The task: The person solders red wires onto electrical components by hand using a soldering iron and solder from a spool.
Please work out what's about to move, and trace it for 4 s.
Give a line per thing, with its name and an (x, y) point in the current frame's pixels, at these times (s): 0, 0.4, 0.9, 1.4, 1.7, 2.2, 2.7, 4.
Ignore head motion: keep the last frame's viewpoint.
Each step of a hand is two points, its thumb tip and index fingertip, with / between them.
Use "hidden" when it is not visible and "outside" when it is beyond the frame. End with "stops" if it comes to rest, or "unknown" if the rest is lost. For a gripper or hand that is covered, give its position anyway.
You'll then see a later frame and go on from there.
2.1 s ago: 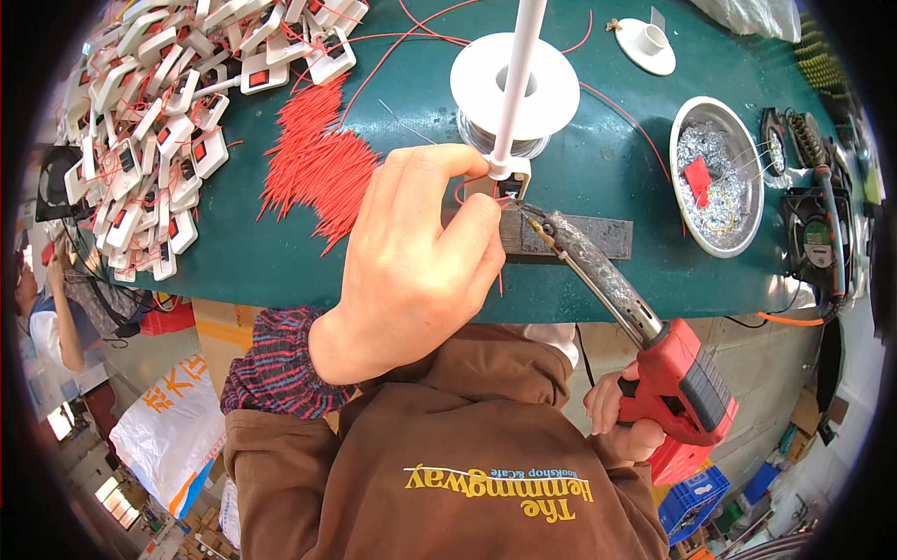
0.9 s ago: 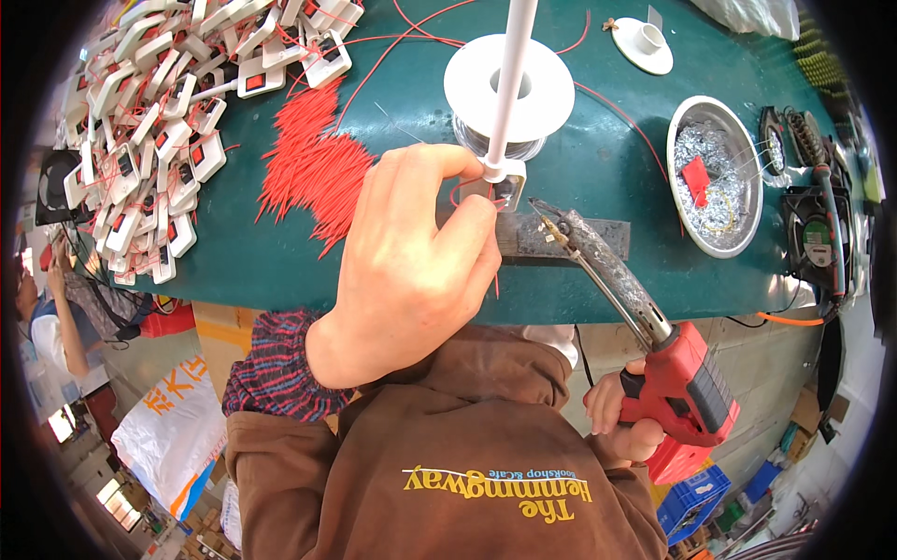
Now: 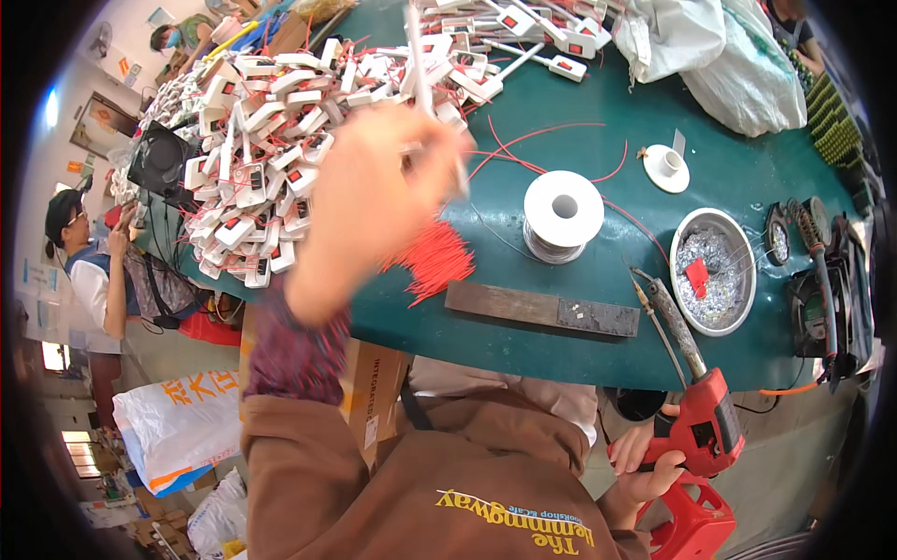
red soldering gun: (705, 392) (701, 377) (719, 377) (723, 391) (723, 396) (723, 403) (721, 399) (718, 396)
white switch housing with tube: hidden hidden (543, 39) (558, 115) (546, 237) (548, 257) (561, 251) (544, 245)
left hand: (456, 145)/(445, 143) (473, 32)/(447, 18) (523, 62)/(515, 58) (559, 30)/(569, 39) (533, 187)/(546, 168) (547, 216)/(556, 198) (517, 280)/(555, 281) (522, 282)/(556, 278)
right hand: (686, 461)/(669, 400) (684, 448)/(668, 396) (701, 438)/(685, 391) (695, 453)/(683, 401) (692, 461)/(682, 402) (688, 468)/(678, 410) (688, 463)/(677, 406) (687, 461)/(675, 405)

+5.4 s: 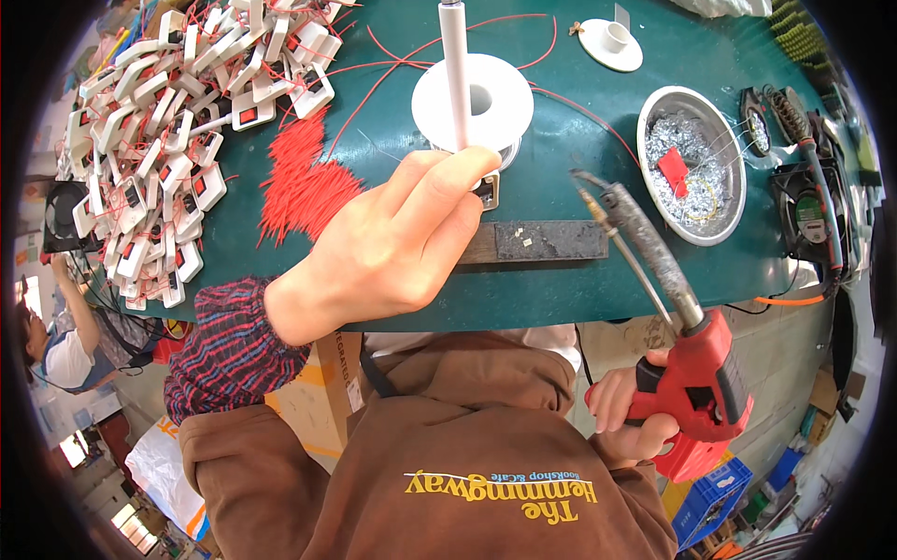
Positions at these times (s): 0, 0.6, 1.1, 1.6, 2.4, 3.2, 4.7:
red soldering gun: (698, 336) (644, 337) (652, 340) (677, 327) (702, 320) (694, 334) (651, 353)
white switch housing with tube: (465, 157) (464, 155) (462, 157) (461, 158) (477, 170) stops
short red wire: hidden hidden hidden hidden hidden (422, 210) (470, 226)
right hand: (677, 428)/(654, 341) (624, 438)/(611, 357) (622, 437)/(627, 363) (641, 417)/(636, 345) (680, 407)/(649, 333) (671, 424)/(645, 344) (617, 440)/(605, 389)

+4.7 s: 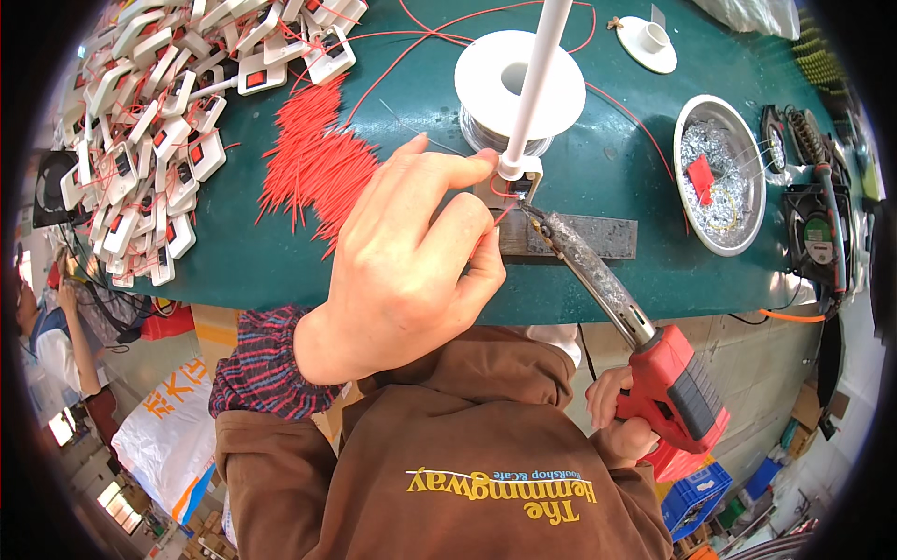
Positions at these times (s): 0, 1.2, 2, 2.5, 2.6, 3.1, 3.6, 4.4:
red soldering gun: (657, 356) (683, 352) (712, 326) (719, 318) (724, 319) (746, 288) (743, 294) (737, 302)
white switch housing with tube: (512, 160) (510, 161) outside hidden hidden hidden hidden hidden
left hand: (474, 229)/(477, 227) (473, 231)/(475, 228) outside outside outside (333, 215)/(326, 200) (287, 247)/(291, 226) (328, 251)/(338, 236)
right hand: (620, 441)/(608, 388) (639, 439)/(634, 358) (690, 411)/(669, 335) (697, 401)/(676, 329) (701, 401)/(682, 327) (697, 296)/(737, 289) (704, 297)/(671, 314) (672, 301)/(656, 309)

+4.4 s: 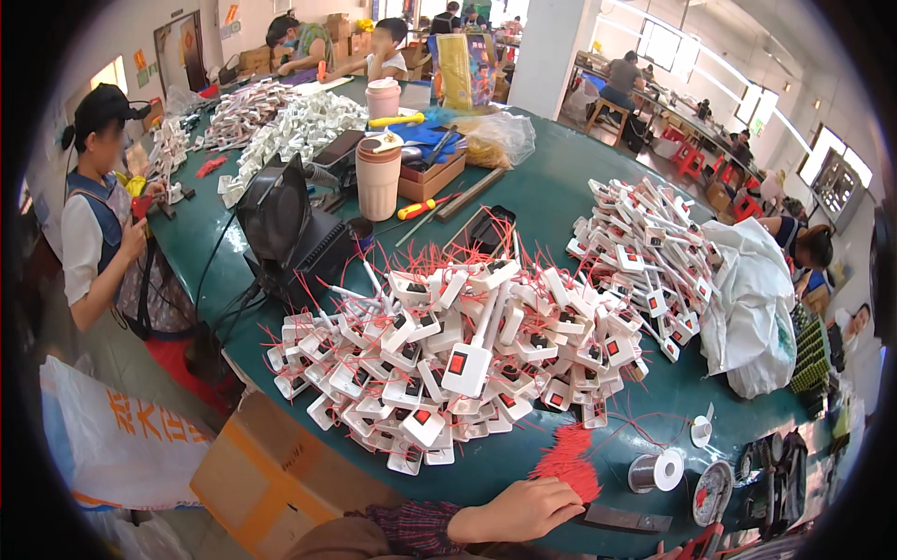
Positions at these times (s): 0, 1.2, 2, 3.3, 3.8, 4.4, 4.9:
red soldering gun: (705, 543) (704, 533) (710, 548) (696, 555) outside outside (709, 559)
bunch of white switch housings with tubes: hidden hidden hidden (703, 278) (718, 341) (700, 399) (694, 407)
left hand: (578, 511)/(574, 505) (571, 466)/(566, 464) (669, 292)/(668, 275) (653, 254)/(665, 240) (664, 306)/(679, 299) (665, 360)/(667, 356) (671, 365)/(667, 350)
right hand: (669, 549)/(657, 555) (679, 539)/(689, 527) outside/(692, 546) outside/(681, 550) outside/(679, 556) outside/(692, 554) outside/(694, 552)

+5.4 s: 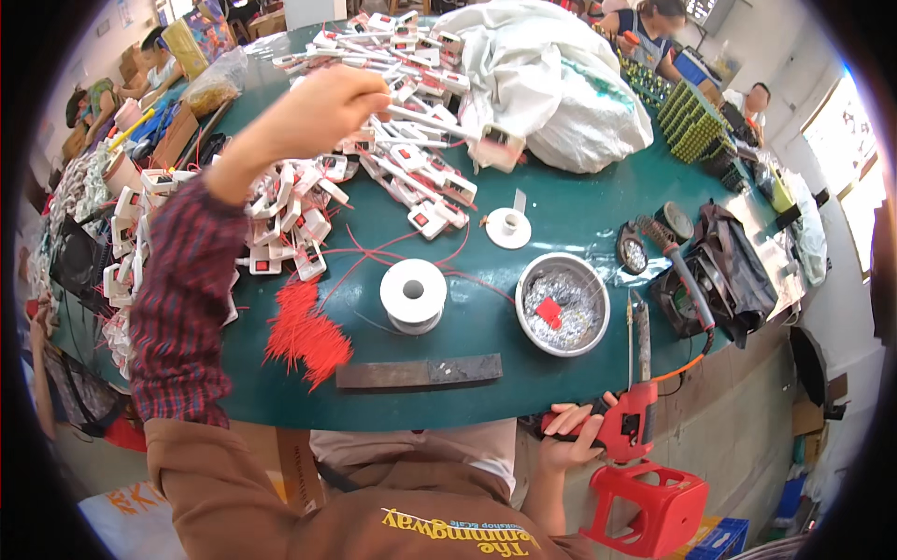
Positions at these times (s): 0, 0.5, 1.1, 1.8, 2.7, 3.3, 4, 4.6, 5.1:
red soldering gun: (638, 399) (650, 392) (650, 394) (650, 396) (608, 429) (555, 438) (559, 441) (571, 422) (593, 409)
white switch housing with tube: (465, 134) (406, 324) (405, 328) (408, 316) (413, 320) (414, 320) (414, 319) (415, 320) (410, 325)
left hand: (385, 103)/(371, 109) (371, 268)/(382, 266) (410, 289)/(401, 281) (392, 351)/(418, 344) (404, 358)/(408, 356) unknown
right hand: (602, 414)/(610, 391) (606, 410)/(616, 385) (609, 412)/(616, 387) (609, 414)/(615, 389) (570, 486)/(582, 425) (544, 504)/(527, 481) (537, 493)/(530, 482) (549, 485)/(546, 437) (581, 467)/(561, 421)

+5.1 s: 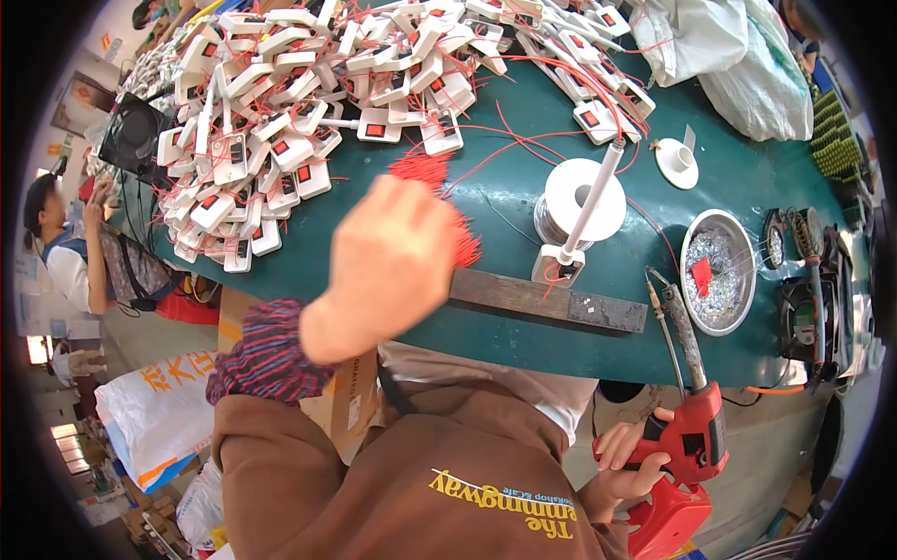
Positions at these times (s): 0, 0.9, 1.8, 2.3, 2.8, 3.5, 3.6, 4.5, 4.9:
red soldering gun: (701, 403) (693, 411) (659, 422) (645, 429) (659, 424) (692, 397) (692, 396) (701, 413) (700, 412)
white switch housing with tube: (568, 248) (568, 248) (567, 250) (566, 251) (568, 249) (379, 16) (375, 6) hidden hidden
white switch housing with tube: hidden hidden hidden hidden hidden hidden hidden outside (551, 241)
short red wire: hidden (483, 265) (554, 283) (553, 284) (557, 282) hidden hidden hidden hidden
left hand: (452, 236)/(445, 235) (467, 265)/(473, 259) (533, 291)/(542, 284) (532, 295)/(541, 288) (536, 291)/(539, 284) (427, 18)/(393, 39) outside/(365, 12) outside (549, 244)/(544, 232)
right hand: (667, 464)/(663, 402) (663, 467)/(656, 412) (635, 509)/(620, 429) (604, 468)/(596, 474) (609, 486)/(632, 425) (670, 457)/(660, 405) (671, 456)/(660, 404) (676, 464)/(669, 416) (669, 468)/(661, 416)

